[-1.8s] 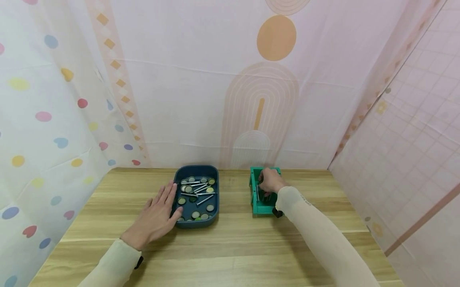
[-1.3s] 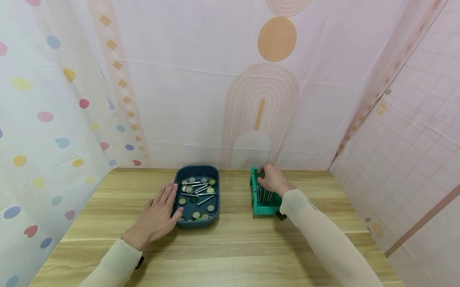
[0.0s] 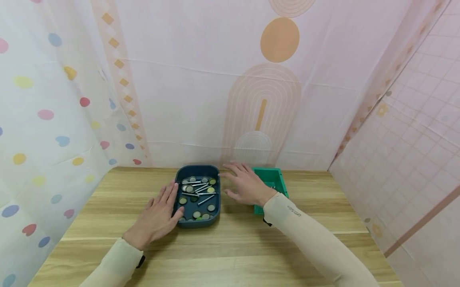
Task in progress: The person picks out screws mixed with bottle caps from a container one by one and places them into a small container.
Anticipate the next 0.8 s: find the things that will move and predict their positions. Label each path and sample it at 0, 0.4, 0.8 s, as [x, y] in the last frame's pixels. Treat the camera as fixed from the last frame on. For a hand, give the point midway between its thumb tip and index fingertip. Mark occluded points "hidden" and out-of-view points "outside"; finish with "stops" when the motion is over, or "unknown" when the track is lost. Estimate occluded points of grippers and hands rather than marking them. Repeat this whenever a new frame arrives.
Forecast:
right hand: [211, 182] [195, 190] [189, 197]

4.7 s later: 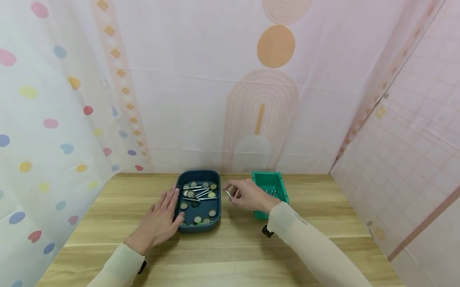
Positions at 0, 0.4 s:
silver screw: [229, 194] [241, 189]
right hand: [215, 193] [227, 189]

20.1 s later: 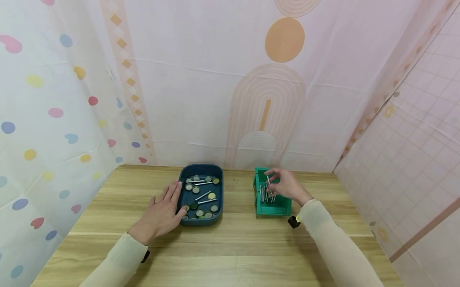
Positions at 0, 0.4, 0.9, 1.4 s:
silver screw: [269, 181] [273, 180] [273, 182] [274, 193]

